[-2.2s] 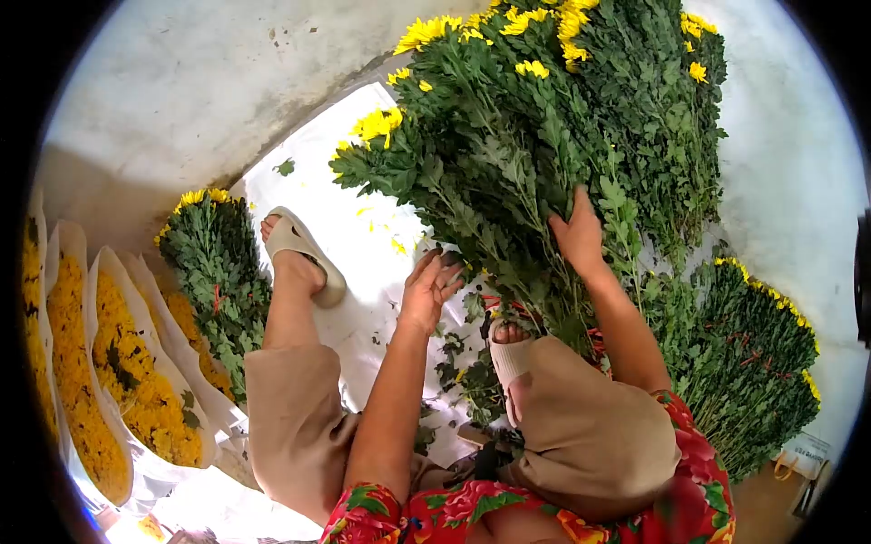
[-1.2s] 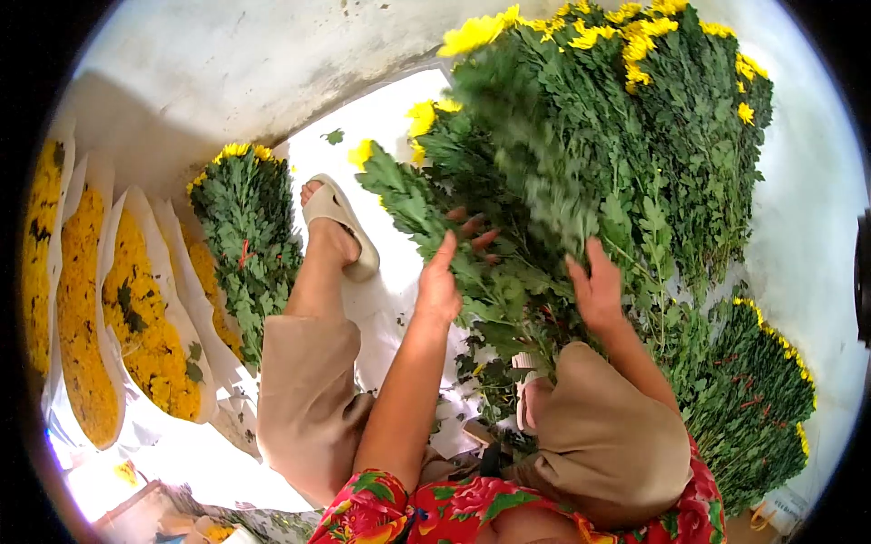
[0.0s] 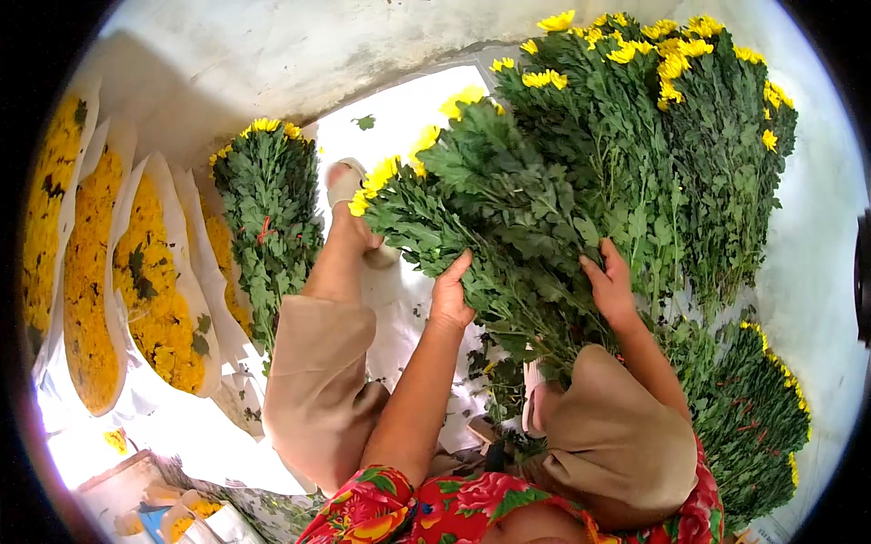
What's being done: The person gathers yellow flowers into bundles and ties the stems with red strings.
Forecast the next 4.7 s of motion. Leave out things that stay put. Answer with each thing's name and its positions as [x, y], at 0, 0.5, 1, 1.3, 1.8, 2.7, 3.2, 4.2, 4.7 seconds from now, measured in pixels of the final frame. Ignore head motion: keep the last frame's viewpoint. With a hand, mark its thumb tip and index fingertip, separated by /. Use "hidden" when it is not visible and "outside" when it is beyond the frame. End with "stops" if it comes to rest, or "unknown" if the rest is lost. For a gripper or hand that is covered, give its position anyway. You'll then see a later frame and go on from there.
bunch of yellow chrysanthemums: [470, 265] [499, 246] [494, 242] [480, 247] [448, 278] [454, 261] [453, 245] [464, 250] [452, 252]
left hand: [467, 250]/[475, 241] [481, 256]/[490, 246] [499, 270]/[507, 271] [492, 281]/[497, 274] [449, 275]/[462, 268] [453, 259]/[465, 256] [431, 252]/[453, 243] [458, 258]/[464, 255] [456, 265]/[466, 262]
right hand: [584, 259]/[586, 248] [562, 291]/[561, 278] [552, 310]/[552, 289] [545, 314]/[541, 297] [536, 265]/[551, 246] [594, 263]/[596, 242] [557, 331]/[553, 311] [555, 289]/[551, 252] [519, 325]/[489, 298]

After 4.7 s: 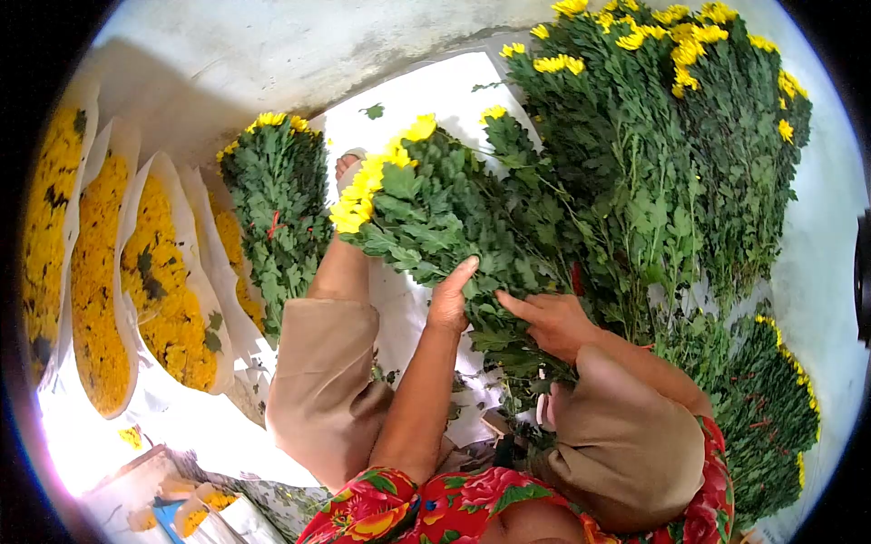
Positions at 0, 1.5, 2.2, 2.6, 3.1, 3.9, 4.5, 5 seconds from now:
bunch of yellow chrysanthemums: [465, 245] [468, 239] [461, 249] [452, 253] [456, 253] [455, 261] [450, 265] [449, 240]
left hand: [470, 257]/[480, 254] [462, 260]/[478, 252] [463, 268]/[478, 255] [446, 261]/[459, 255] [454, 259]/[466, 256] [444, 273]/[457, 268] [441, 269]/[453, 266] [444, 236]/[454, 230]
right hand: [535, 319]/[504, 291] [546, 305]/[519, 262] [543, 323]/[508, 287] [529, 273]/[524, 242] [560, 248]/[565, 212] [559, 255]/[560, 224] [511, 242]/[498, 206] [575, 280]/[581, 225]

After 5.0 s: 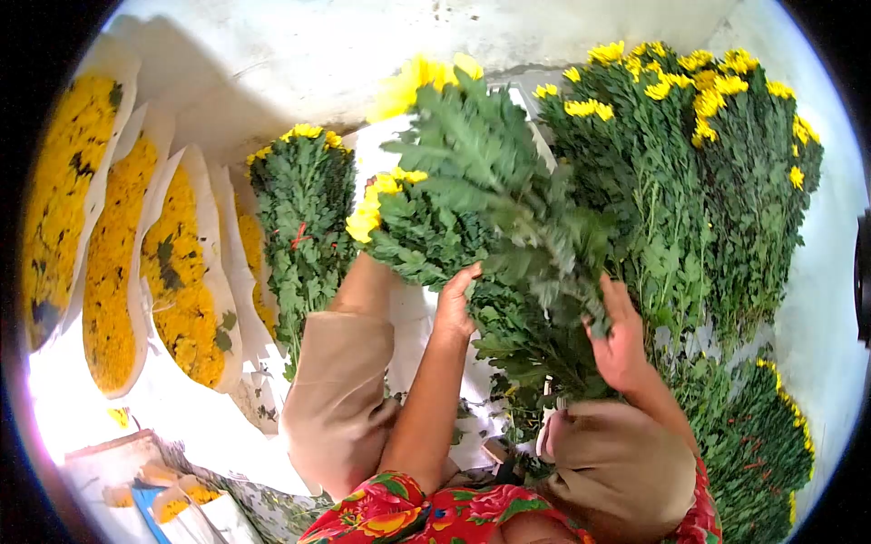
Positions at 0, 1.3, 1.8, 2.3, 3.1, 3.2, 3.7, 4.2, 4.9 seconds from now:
bunch of yellow chrysanthemums: [476, 272] [485, 240] [475, 264] [477, 253] outside outside hidden hidden outside
left hand: [470, 267]/[479, 263] [491, 294]/[494, 258] [478, 258]/[483, 253] [481, 268]/[485, 266] [392, 532]/[298, 453] outside unknown
right hand: [590, 319]/[601, 268] [556, 311]/[549, 268] [634, 229]/[634, 213] [673, 191]/[679, 181] unknown

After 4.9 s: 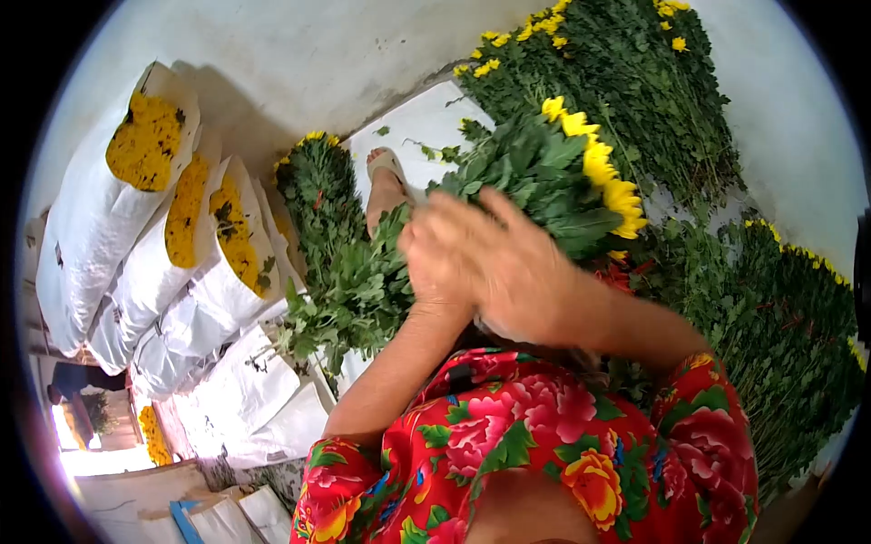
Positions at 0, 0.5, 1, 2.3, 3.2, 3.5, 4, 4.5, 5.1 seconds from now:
bunch of yellow chrysanthemums: [470, 218] [509, 219] [485, 240] [469, 193] [472, 264] [465, 258] [471, 289] [442, 311] [442, 328]
red string: hidden hidden hidden [609, 286] [385, 252] [391, 259] [405, 283] hidden hidden
left hand: [464, 240]/[442, 215] [464, 303]/[432, 210] [445, 283]/[437, 244] [446, 299]/[453, 271] [459, 337]/[469, 305] [456, 300]/[422, 262] [473, 327]/[468, 291] [438, 272]/[439, 276] [464, 308]/[467, 289]
right hand: [469, 284]/[416, 239] [489, 253]/[466, 217] [632, 270]/[639, 269] [593, 227]/[591, 223] [537, 293]/[533, 263] [520, 365]/[517, 355] [451, 287]/[441, 279] [463, 284]/[471, 283] [435, 283]/[427, 281]

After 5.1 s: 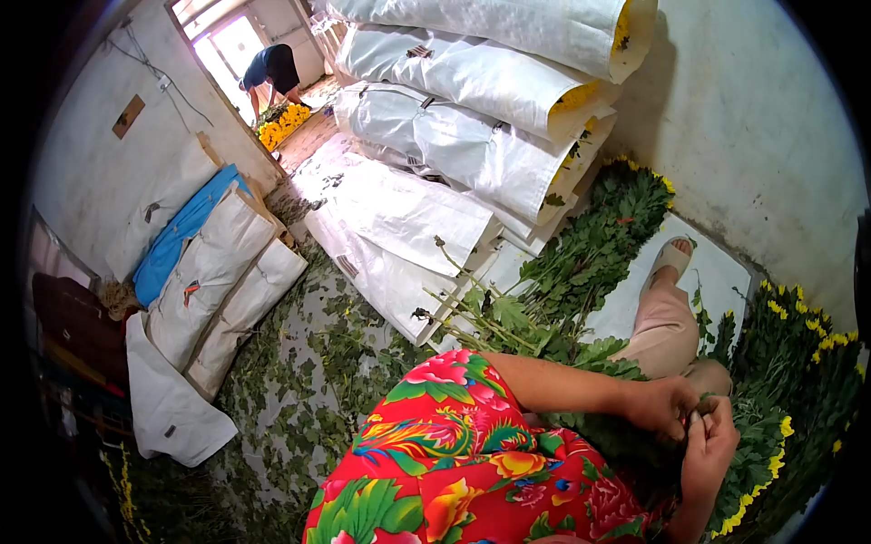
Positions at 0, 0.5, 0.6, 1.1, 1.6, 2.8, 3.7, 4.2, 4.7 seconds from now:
bunch of yellow chrysanthemums: [660, 432] [660, 427] [660, 428] [662, 427] [662, 427] [657, 426] [652, 420] [702, 409] [722, 410]
red string: hidden [691, 417] [690, 423] [687, 418] hidden hidden hidden [685, 407] [701, 403]
left hand: [677, 439]/[689, 433] [686, 417]/[686, 410] [684, 417]/[684, 411] [683, 418]/[684, 410] [681, 422]/[679, 414] [672, 429]/[672, 420] [677, 402]/[678, 396] [688, 389]/[683, 396] [694, 418]/[700, 411]
right hand: [702, 416]/[703, 411] [699, 437]/[713, 407] [694, 434]/[697, 417] [690, 430]/[694, 426] [686, 433]/[693, 439] [688, 425]/[692, 426] [675, 439]/[678, 440] [686, 446]/[695, 429] [705, 424]/[713, 417]

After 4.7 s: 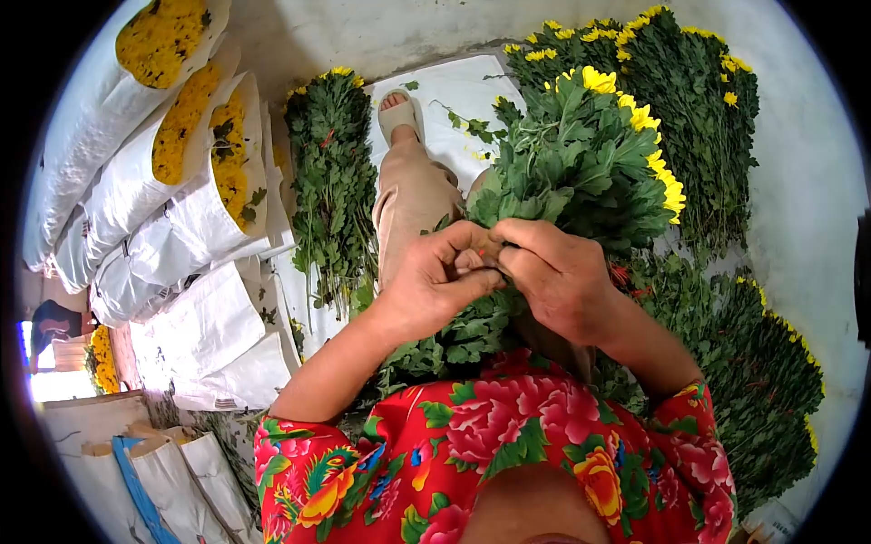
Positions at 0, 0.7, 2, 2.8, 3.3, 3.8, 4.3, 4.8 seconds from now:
bunch of yellow chrysanthemums: [524, 231] [521, 233] [496, 231] [505, 233] [492, 234] [314, 182] [299, 153] [323, 155]
red string: [485, 254] [482, 238] hidden [484, 239] [474, 242] [298, 174] [285, 130] [307, 139]
left hand: [498, 273]/[501, 256] [481, 246]/[472, 245] [477, 266]/[486, 243] [462, 233]/[464, 224] [462, 294]/[436, 226] [333, 239]/[275, 168] [306, 157]/[269, 136] [331, 172]/[304, 168]
right hand: [516, 268]/[513, 258] [515, 279]/[510, 267] [503, 236]/[480, 222] [500, 223]/[506, 215] [500, 219]/[498, 195] [638, 213]/[662, 163] [638, 174]/[641, 160] [617, 157]/[633, 154]

